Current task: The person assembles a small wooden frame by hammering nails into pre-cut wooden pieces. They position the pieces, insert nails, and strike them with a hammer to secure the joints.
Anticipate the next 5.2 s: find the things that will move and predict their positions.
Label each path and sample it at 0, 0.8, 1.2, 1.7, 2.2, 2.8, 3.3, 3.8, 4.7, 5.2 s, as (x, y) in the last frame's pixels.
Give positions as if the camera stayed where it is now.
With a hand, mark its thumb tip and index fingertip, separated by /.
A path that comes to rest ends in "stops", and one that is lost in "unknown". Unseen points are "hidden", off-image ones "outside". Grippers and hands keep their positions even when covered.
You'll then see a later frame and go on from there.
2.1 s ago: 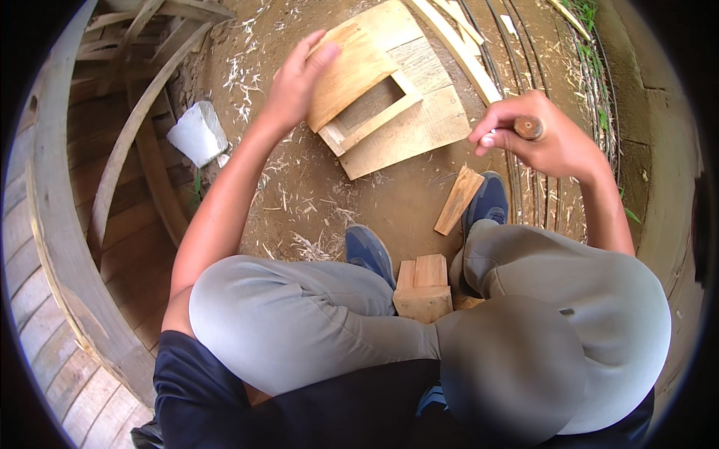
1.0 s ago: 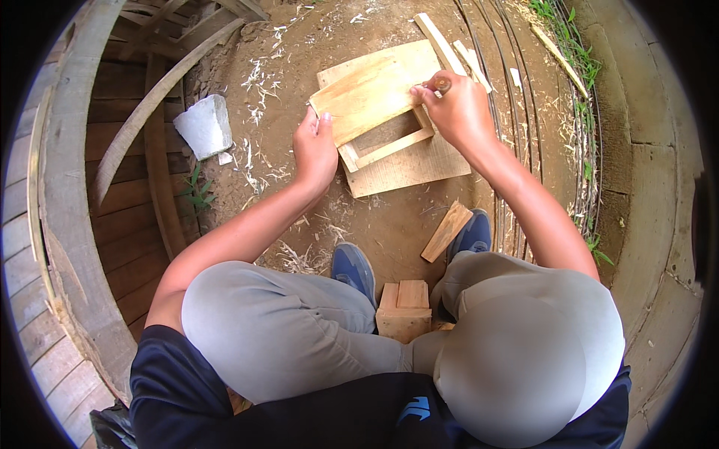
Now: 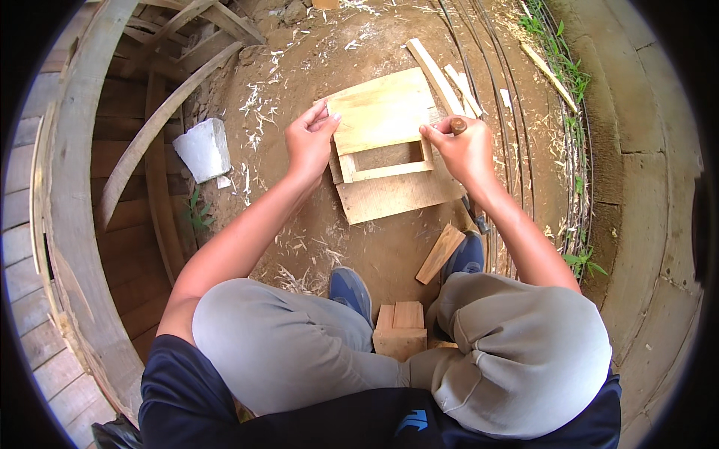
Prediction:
claw hammer with wooden handle: (464, 168) (462, 172) (458, 155) (482, 160) (479, 113) (445, 79) (433, 98) (436, 101) (440, 92) (436, 97)
small metal nail: hidden hidden hidden hidden (427, 81) (411, 85) (408, 91) stops
left hand: (338, 117)/(324, 100) (333, 113)/(316, 97) (380, 131)/(357, 66) (406, 145)/(395, 80) (410, 140)/(395, 79) (409, 138)/(398, 80) (410, 137)/(398, 78) (407, 99)/(403, 82) (407, 89)/(406, 83) (410, 92)/(407, 84)
right hand: (424, 128)/(438, 140) (419, 130)/(433, 139) (417, 130)/(432, 138) (445, 94)/(447, 100) (426, 69)/(435, 71) (415, 80)/(426, 81) (416, 92)/(417, 87) (420, 97)/(417, 88) (418, 86)/(418, 78) (418, 93)/(419, 81)

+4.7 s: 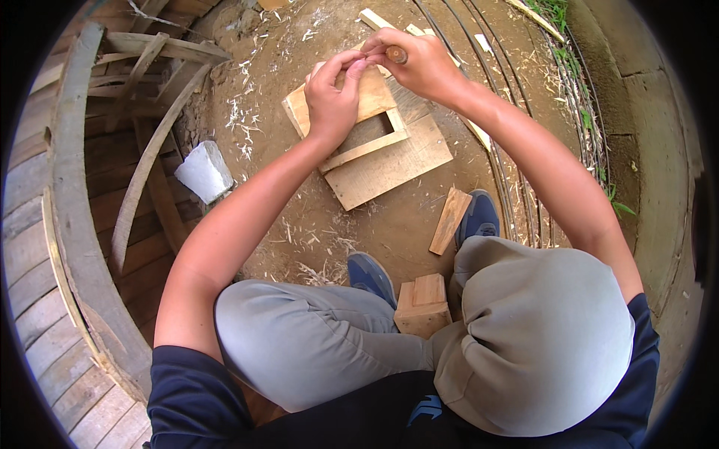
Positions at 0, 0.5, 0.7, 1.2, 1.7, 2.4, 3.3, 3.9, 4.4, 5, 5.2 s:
claw hammer with wooden handle: (398, 55) (395, 62) (392, 60) (471, 71) (481, 106) (485, 114) (418, 60) (445, 44) (443, 56) (435, 57) (426, 66)
small metal nail: (366, 59) (369, 64) (373, 63) (373, 65) (374, 64) (378, 66) (380, 63) stops
right hand: (373, 57)/(369, 48) (376, 64)/(371, 51) (379, 63)/(374, 44) (478, 19)/(470, 25) (522, 120)/(517, 108) (509, 138)/(519, 137) (464, 103)/(466, 75) (479, 95)/(487, 70) (474, 101)/(483, 76) (467, 107)/(474, 80) (465, 113)/(469, 86)

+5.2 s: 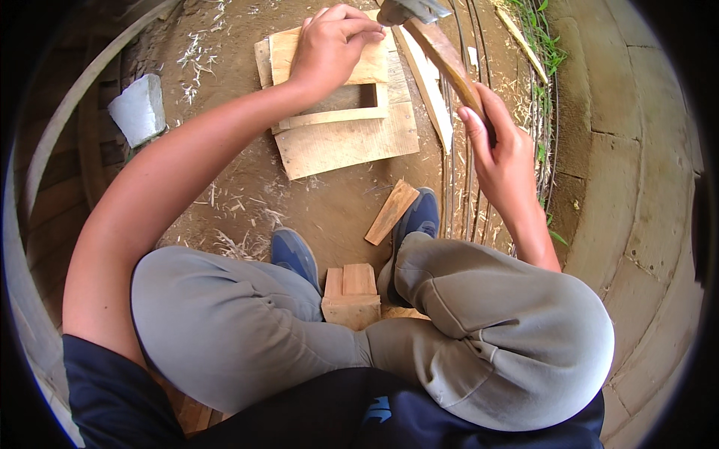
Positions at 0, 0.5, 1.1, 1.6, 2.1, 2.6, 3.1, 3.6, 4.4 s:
claw hammer with wooden handle: (440, 54) (436, 48) (442, 43) (453, 35) (432, 50) (452, 38) (448, 41) (466, 37) (437, 46)
right hand: (463, 111)/(472, 88) (462, 108)/(471, 85) (467, 108)/(476, 81) (470, 104)/(479, 77) (463, 111)/(473, 86) (467, 107)/(478, 80) (475, 104)/(484, 81) (481, 105)/(490, 74) (472, 107)/(478, 78)

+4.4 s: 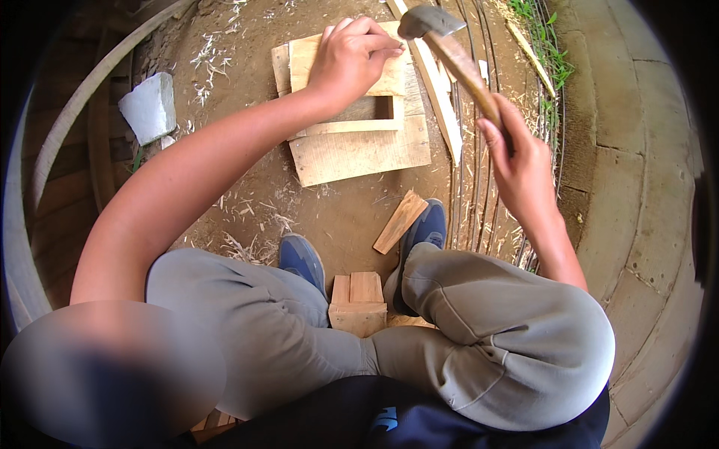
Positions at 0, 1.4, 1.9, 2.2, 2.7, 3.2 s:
claw hammer with wooden handle: (455, 61) (457, 62) (448, 67) (452, 63) (448, 65) (480, 58)
left hand: (396, 48)/(396, 45) (396, 49)/(395, 47) (396, 49)/(393, 47) (396, 49)/(393, 47) (396, 49)/(393, 45) (381, 55)/(394, 18)
right hand: (486, 123)/(493, 94) (485, 128)/(495, 102) (480, 128)/(490, 100) (483, 126)/(492, 100) (482, 125)/(490, 100) (496, 126)/(506, 106)

